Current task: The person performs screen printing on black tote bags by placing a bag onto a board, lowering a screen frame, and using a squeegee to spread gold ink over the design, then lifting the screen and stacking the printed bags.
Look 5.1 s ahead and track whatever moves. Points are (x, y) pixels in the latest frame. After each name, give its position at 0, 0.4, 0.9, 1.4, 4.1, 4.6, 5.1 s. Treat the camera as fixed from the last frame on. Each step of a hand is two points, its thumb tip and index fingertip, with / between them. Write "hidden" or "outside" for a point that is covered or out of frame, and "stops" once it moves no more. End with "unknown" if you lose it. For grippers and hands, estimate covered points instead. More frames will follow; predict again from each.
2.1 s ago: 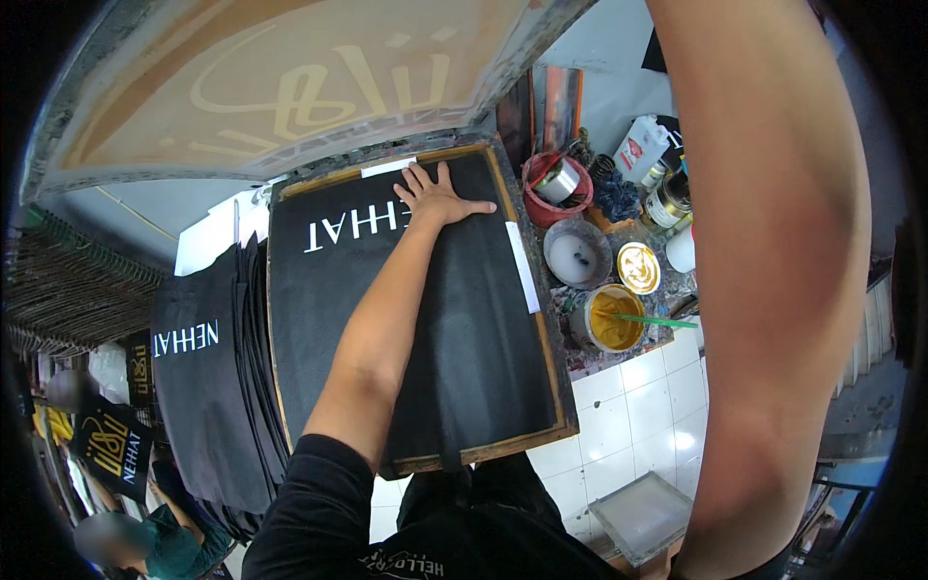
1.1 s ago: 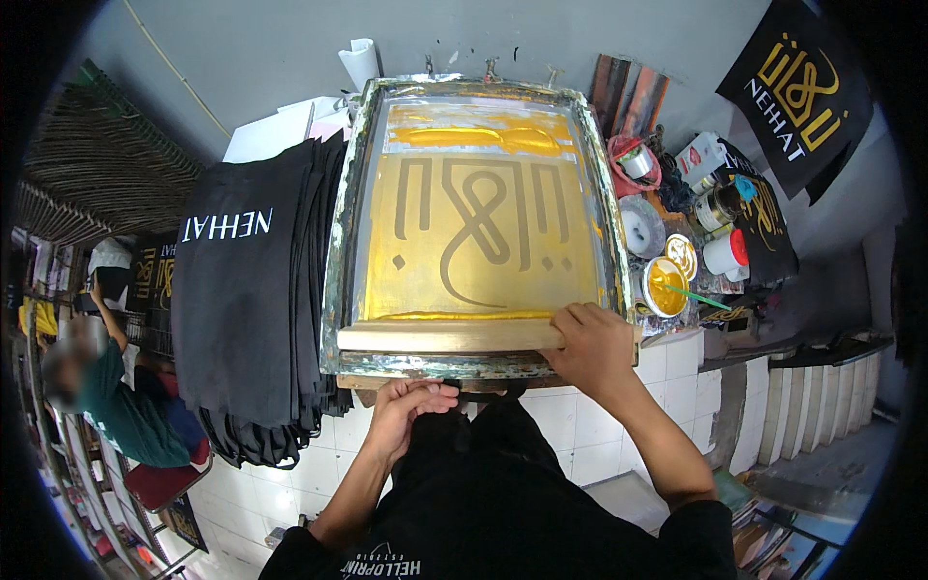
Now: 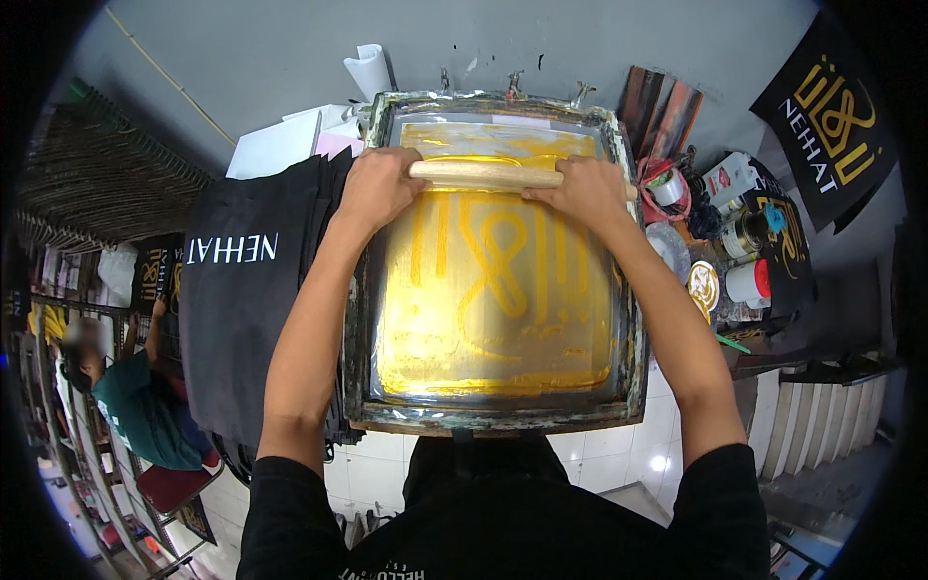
screen printing frame: (496, 261) (496, 261) (496, 261) (510, 236) hidden hidden (527, 34)
wooden squeegee: (493, 175) (499, 243) (492, 393) (495, 375) hidden hidden hidden
black tote bag: (244, 312) (244, 312) (244, 312) (244, 312) (492, 281) (509, 277) (531, 272)
left hand: (423, 187)/(417, 166) (420, 250)/(414, 232) (405, 407)/(406, 381) (368, 426)/(181, 380) (604, 210)/(559, 144) unknown
right hand: (528, 197)/(566, 178) (534, 260)/(573, 242) (553, 400)/(569, 384) (643, 383)/(656, 364) unknown

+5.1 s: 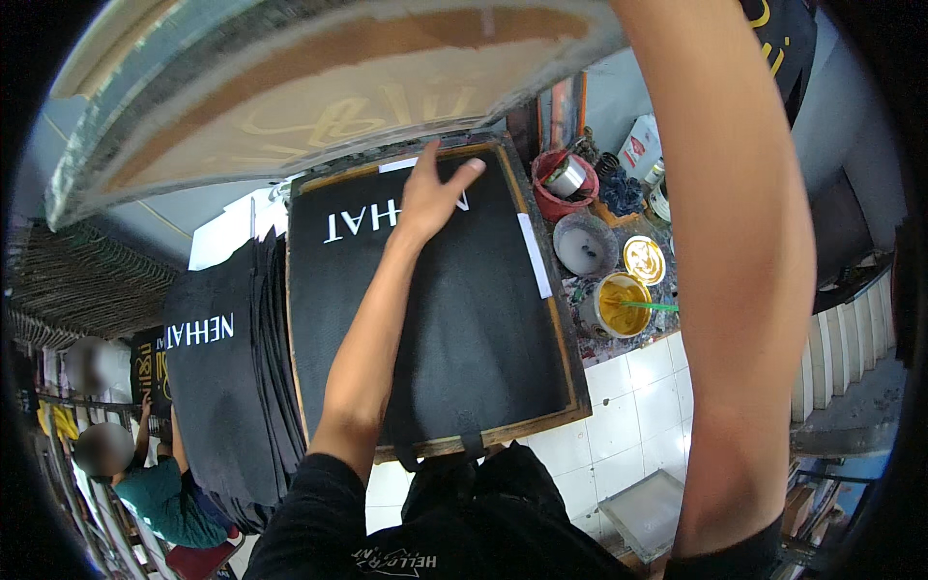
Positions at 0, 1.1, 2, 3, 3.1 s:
screen printing frame: (334, 101) (408, 290) (406, 294) (397, 298) (388, 297)
wooden squeegee: hidden (397, 254) (386, 248) (418, 415) (401, 417)
left hand: (476, 165)/(434, 143) (390, 460)/(405, 449) (326, 272)/(318, 261) (346, 455)/(263, 417) (329, 458)/(224, 424)
right hand: outside (433, 257)/(452, 234) (419, 257)/(452, 229) (487, 412)/(484, 396) (490, 415)/(484, 398)

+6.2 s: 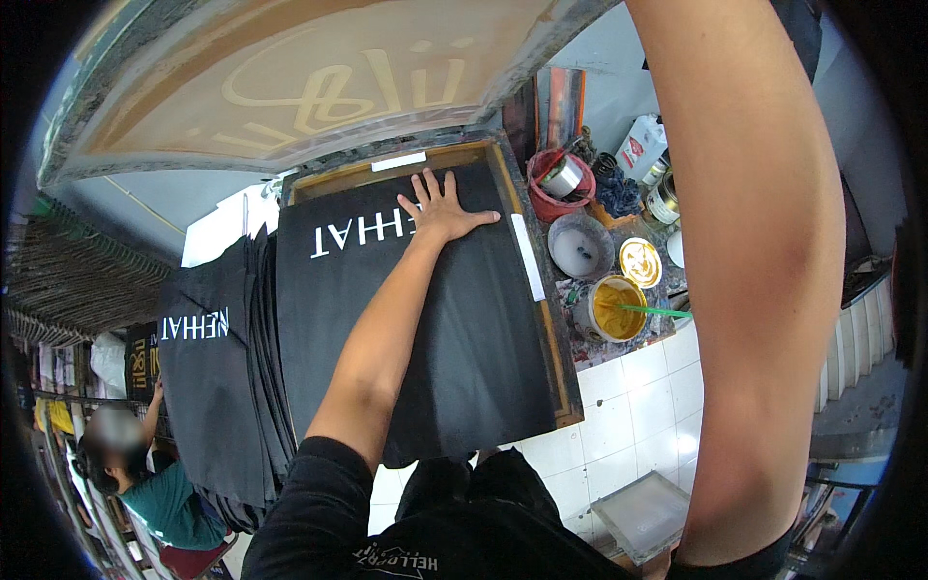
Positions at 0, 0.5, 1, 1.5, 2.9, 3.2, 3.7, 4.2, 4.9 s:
screen printing frame: hidden hidden (330, 94) (405, 271) (414, 294) (414, 294) (414, 294) (414, 294) (347, 251)
wooden squeegee: hidden hidden hidden (400, 374) (386, 198) (374, 211) (384, 281) (404, 414) (271, 271)
left hand: (498, 222)/(445, 174) (500, 210)/(446, 163) (464, 166)/(432, 141) (360, 455)/(376, 452) (318, 345)/(317, 321) (314, 234)/(305, 219) (320, 304)/(311, 288) (335, 433)/(325, 413) (234, 365)/(192, 340)

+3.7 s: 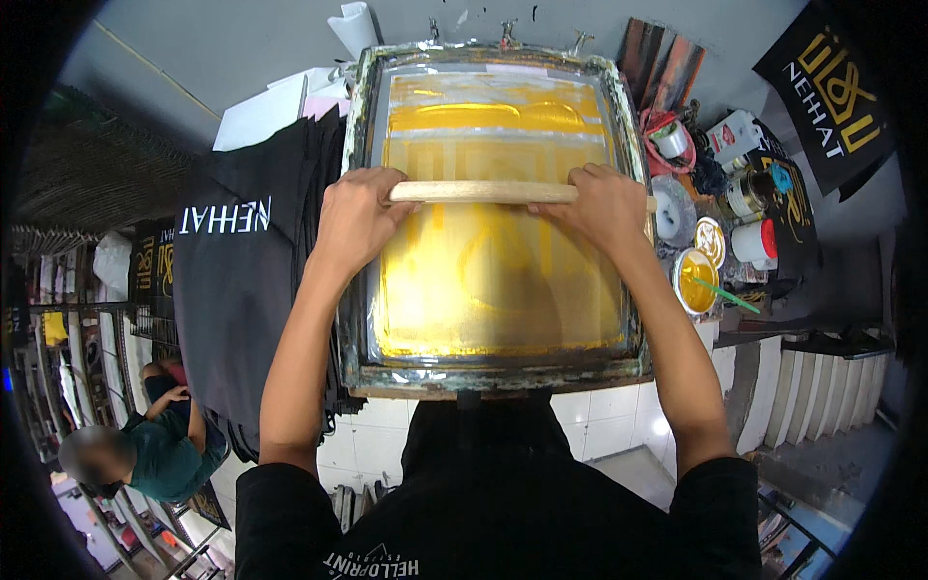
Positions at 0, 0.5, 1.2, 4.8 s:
screen printing frame: (497, 217) (497, 217) (450, 151) hidden
wooden squeegee: (497, 193) (496, 348) (508, 136) hidden
black tote bag: (236, 283) (236, 283) (236, 283) (501, 224)
left hand: (413, 204)/(404, 184) (406, 362)/(402, 338) (296, 270)/(232, 234) (602, 153)/(550, 87)
right hand: (536, 213)/(577, 191) (559, 349)/(583, 337) (743, 200)/(781, 175) unknown

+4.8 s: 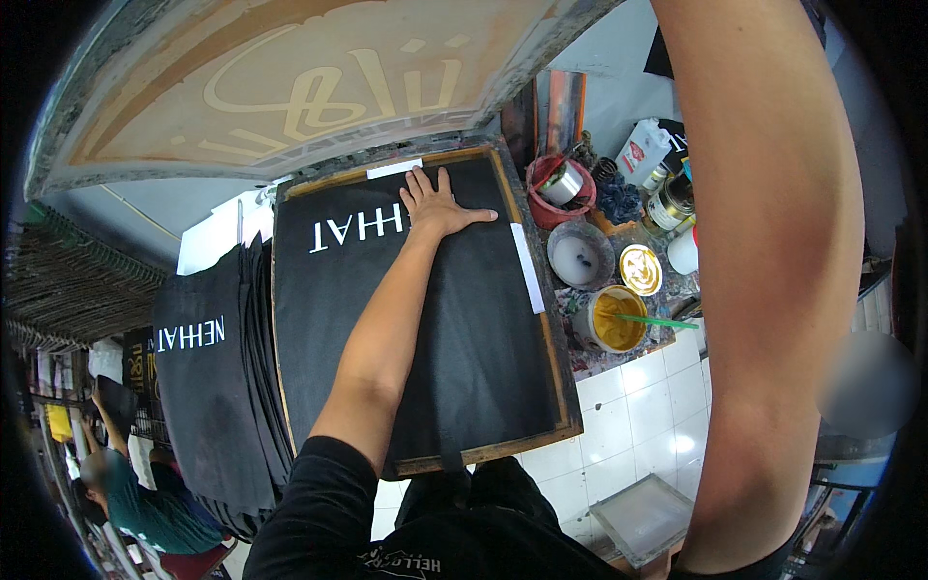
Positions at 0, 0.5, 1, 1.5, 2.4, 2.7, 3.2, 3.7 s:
screen printing frame: hidden hidden (309, 87) (312, 157) (414, 293) (410, 302) stops
wooden squeegee: hidden hidden hidden (245, 82) (388, 257) (375, 192) (376, 241) (394, 363)
black tote bag: (415, 312) (421, 308) (422, 311) (407, 345) hidden hidden hidden hidden
left hand: (495, 220)/(439, 169) (497, 217)/(476, 182) (528, 299)/(507, 217) (455, 309)/(440, 242) (389, 473)/(407, 462) (375, 473)/(401, 462) (315, 265)/(304, 255) (325, 383)/(312, 368)

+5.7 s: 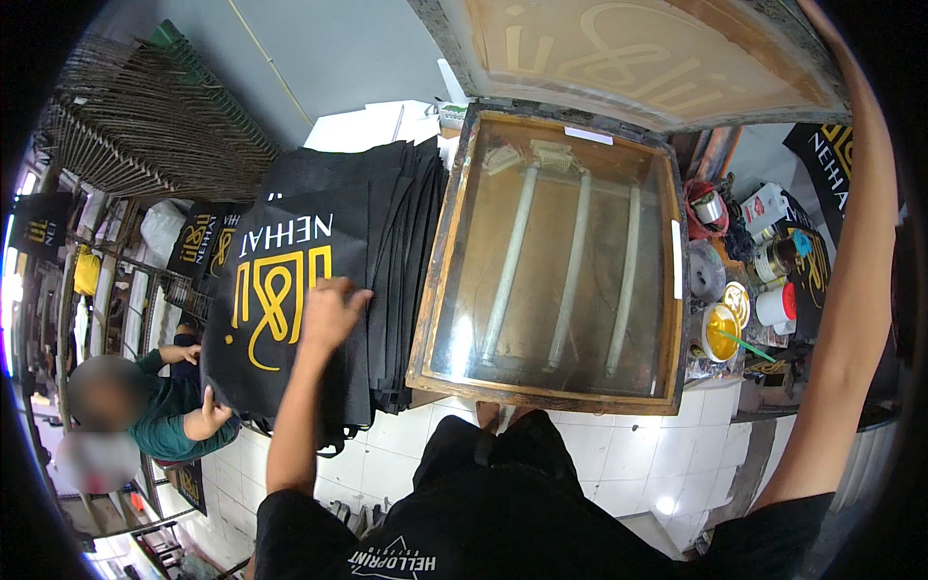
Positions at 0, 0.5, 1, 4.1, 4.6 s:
screen printing frame: hidden hidden (600, 50) (561, 238) (555, 245)
wooden squeegee: hidden hidden hidden (579, 325) (563, 366)
black tote bag: (283, 304) (244, 370) (244, 370) hidden hidden
black tote bag: (326, 171) (310, 269) (333, 287) hidden hidden
left hand: (364, 295)/(349, 288) (346, 281)/(343, 281) (405, 300)/(401, 299) (495, 387)/(505, 388) (492, 400)/(504, 393)

